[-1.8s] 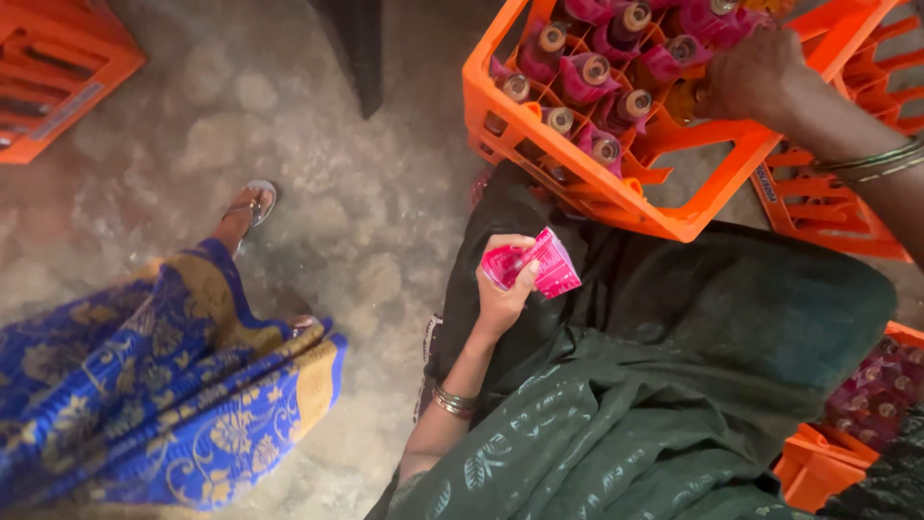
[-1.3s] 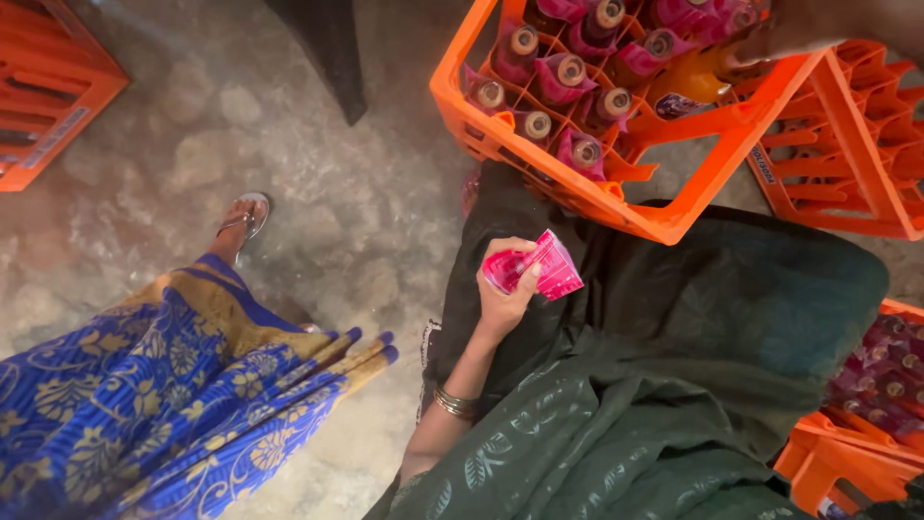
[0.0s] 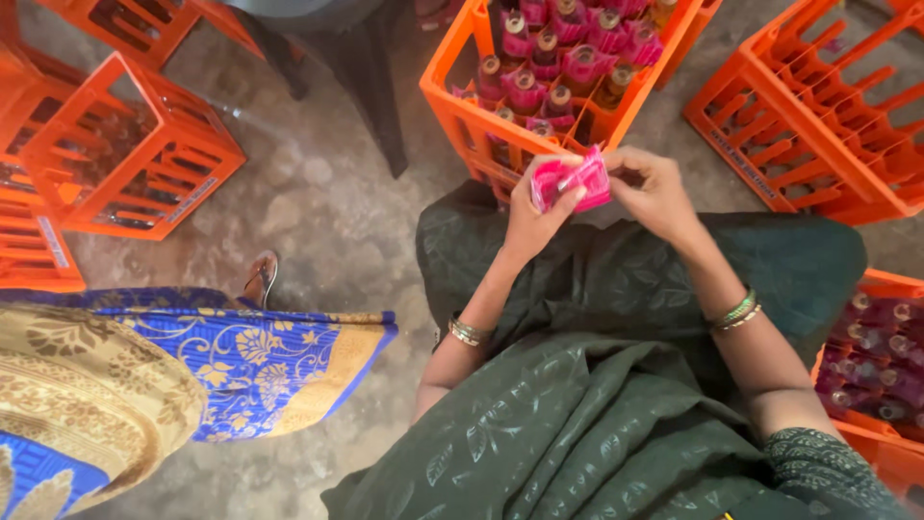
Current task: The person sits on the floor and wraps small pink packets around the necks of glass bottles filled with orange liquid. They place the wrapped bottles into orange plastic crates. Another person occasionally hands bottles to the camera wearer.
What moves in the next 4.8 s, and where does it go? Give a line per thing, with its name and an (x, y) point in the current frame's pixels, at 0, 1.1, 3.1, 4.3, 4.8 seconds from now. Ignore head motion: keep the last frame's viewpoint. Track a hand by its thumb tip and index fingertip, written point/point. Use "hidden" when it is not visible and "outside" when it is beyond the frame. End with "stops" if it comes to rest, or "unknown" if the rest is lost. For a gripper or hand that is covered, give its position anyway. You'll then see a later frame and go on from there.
stack of pink packets: (560, 183) (434, 207) (441, 199) stops
pink packet sleeve: (592, 176) (628, 54) (639, 51) (621, 72) (618, 85)
left hand: (580, 189)/(570, 160) (446, 190)/(432, 181) (452, 185)/(442, 176) stops
right hand: (603, 176)/(594, 169) (618, 33)/(622, 29) (627, 15)/(630, 19) (618, 72)/(629, 36) (606, 99)/(635, 64)

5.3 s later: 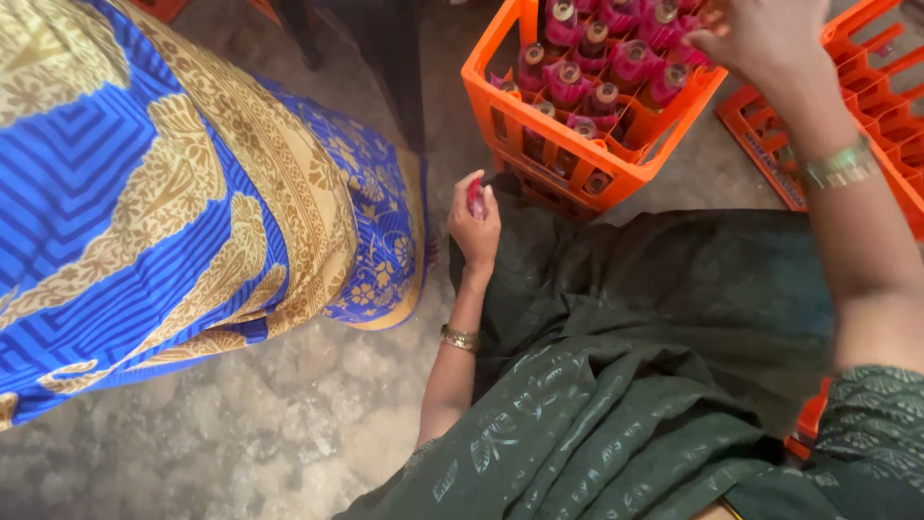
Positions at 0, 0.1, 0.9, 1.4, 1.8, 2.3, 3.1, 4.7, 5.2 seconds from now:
stack of pink packets: (476, 199) (483, 192) (663, 215) (655, 236) (663, 245) (658, 236) (543, 209) (539, 184) (501, 216)
glass bottle of orange drink: hidden hidden hidden hidden hidden hidden (688, 52) hidden (653, 115)
pink packet sleeve: hidden hidden hidden hidden hidden (683, 252) (593, 225) (565, 221) (550, 235)
left hand: (487, 189)/(478, 173) (496, 191)/(492, 169) (665, 226)/(677, 199) (669, 236)/(687, 233) (671, 249)/(685, 238) (681, 245)/(681, 235) (572, 210)/(572, 200) (570, 193)/(545, 155) (537, 229)/(522, 196)
right hand: (686, 40)/(713, 13) (720, 78)/(741, 58) (675, 226)/(677, 225) (707, 238)/(721, 195) (719, 232)/(706, 210) (703, 242)/(702, 243) (651, 86)/outside unknown

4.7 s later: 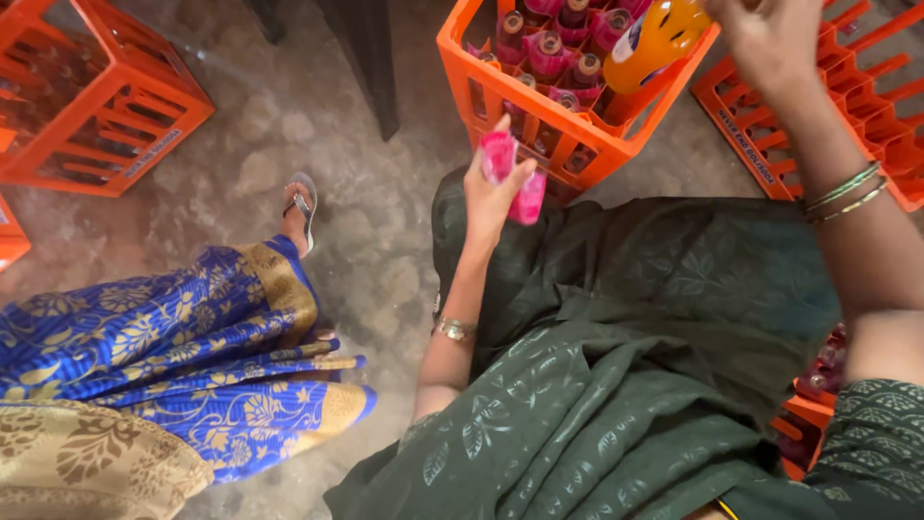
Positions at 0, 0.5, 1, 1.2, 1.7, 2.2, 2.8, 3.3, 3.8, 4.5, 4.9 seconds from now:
stack of pink packets: (498, 156) (458, 193) (468, 190) (484, 178) (558, 147) (565, 158) (535, 91) (440, 178) (450, 182) (446, 178) (574, 175)
glass bottle of orange drink: hidden (621, 71) (615, 100) (632, 96) stops
pink packet sleeve: (528, 198) (510, 212) (522, 211) (539, 199) (614, 162) (622, 181) (654, 35) (651, 62) (632, 79) (634, 95) (649, 84)
left hand: (532, 165)/(505, 122) (498, 207)/(480, 170) (512, 206)/(494, 173) (526, 194)/(508, 160) (596, 157)/(578, 124) (594, 162)/(580, 135) (583, 102)/(560, 81) (467, 171)/(449, 162) (472, 173)/(456, 164) (460, 181)/(455, 163) (600, 189)/(593, 170)

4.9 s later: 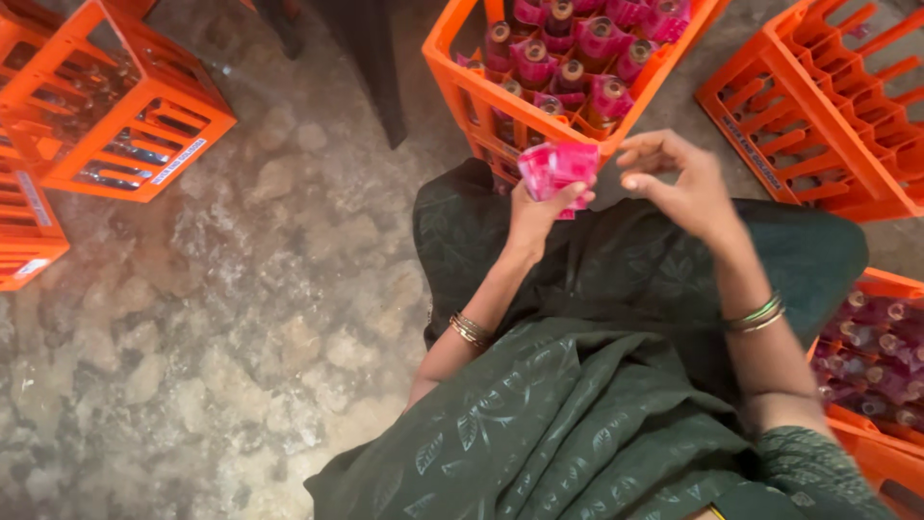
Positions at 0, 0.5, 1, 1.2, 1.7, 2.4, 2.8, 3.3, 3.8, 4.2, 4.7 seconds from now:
stack of pink packets: (556, 173) (580, 197) (568, 180) (556, 173) (442, 154) (419, 139) stops
pink packet sleeve: hidden (611, 192) (620, 199) (608, 196) (464, 146) (444, 132) stops
left hand: (578, 186)/(573, 169) (612, 207)/(600, 191) (595, 189)/(594, 175) (587, 188)/(579, 167) (456, 148)/(442, 139) (433, 135)/(418, 125) stops
right hand: (629, 177)/(633, 148) (633, 189)/(648, 170) (634, 187)/(642, 157) (626, 188)/(624, 151) (655, 196)/(644, 172) (700, 178)/(695, 166) (702, 182)/(701, 171) stops

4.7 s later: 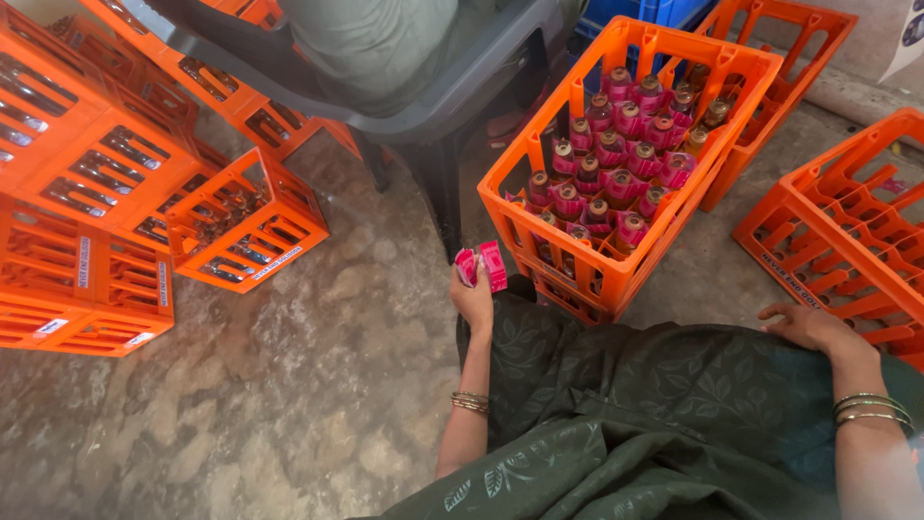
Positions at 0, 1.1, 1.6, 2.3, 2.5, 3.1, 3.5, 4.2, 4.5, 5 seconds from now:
stack of pink packets: (466, 267) (466, 265) (466, 265) (467, 264) (469, 266) (475, 274) (532, 216) (570, 200) (560, 197) (543, 213)
glass bottle of orange drink: hidden hidden hidden hidden hidden (625, 26) (633, 129) (630, 123) (628, 152) (641, 171)
pink packet sleeve: (492, 266) (492, 264) (492, 264) (493, 263) (495, 264) (508, 272) (572, 223) (622, 198) (610, 200) (594, 216)
left hand: (480, 263)/(468, 254) (480, 262)/(469, 253) (481, 262)/(469, 254) (481, 260)/(468, 251) (482, 261)/(470, 252) (492, 270)/(487, 258) (559, 231)/(546, 210) (600, 199)/(596, 183) (597, 197)/(587, 164) (582, 211)/(571, 173)
right hand: (760, 325)/(763, 316) (761, 324)/(765, 316) (760, 327)/(763, 318) (758, 329)/(762, 320) (759, 326)/(761, 316) (640, 102)/outside (608, 138)/(640, 91) (629, 160)/(650, 97) (660, 106)/(669, 83) (694, 143)/(686, 123)

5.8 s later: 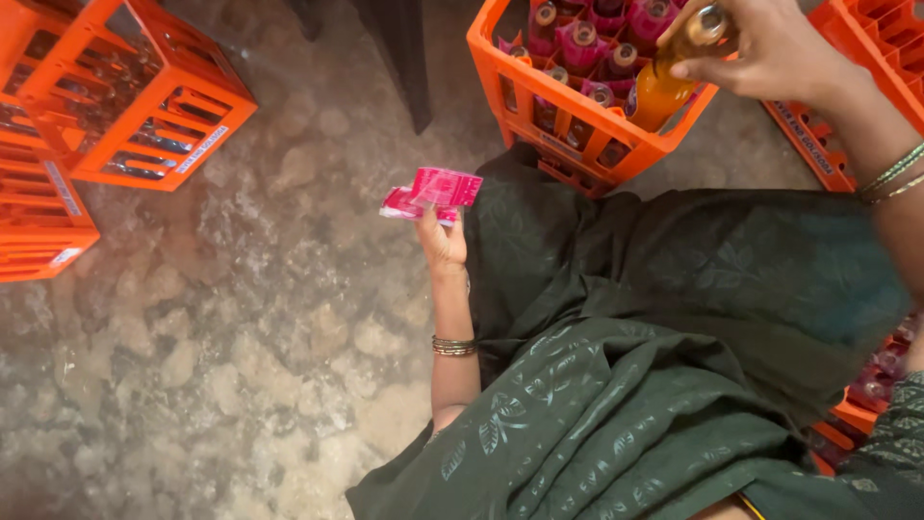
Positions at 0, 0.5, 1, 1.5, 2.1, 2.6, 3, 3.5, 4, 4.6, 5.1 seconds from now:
stack of pink packets: (409, 207) (418, 202) (417, 198) (477, 173) (571, 112) (598, 51) (562, 31) (621, 16) (610, 22) (599, 24) (602, 23)
glass bottle of orange drink: (667, 79) (657, 93) (651, 97) (630, 115) (633, 111) stops
pink packet sleeve: (446, 189) (456, 185) (456, 181) (525, 173) (623, 113) (649, 59) (643, 66) (622, 84) (623, 94) (617, 99) (621, 66)
left hand: (430, 201)/(419, 187) (439, 195)/(428, 182) (439, 189)/(427, 177) (509, 175)/(496, 161) (607, 113)/(597, 98) (617, 60)/(607, 31) (599, 32)/(593, 20) (641, 29)/outside (635, 31)/(616, 10) (626, 30)/(612, 9) (627, 31)/(614, 13)
right hand: (683, 70)/(695, 19) (666, 101)/(663, 47) (655, 113)/(651, 71) (632, 111)/(624, 108) (659, 99)/(661, 75) (651, 73)/(650, 52) (639, 71)/(651, 55) (631, 80)/(637, 68) (634, 96)/(645, 80) (635, 108)/(634, 100) (648, 67)/(648, 59)

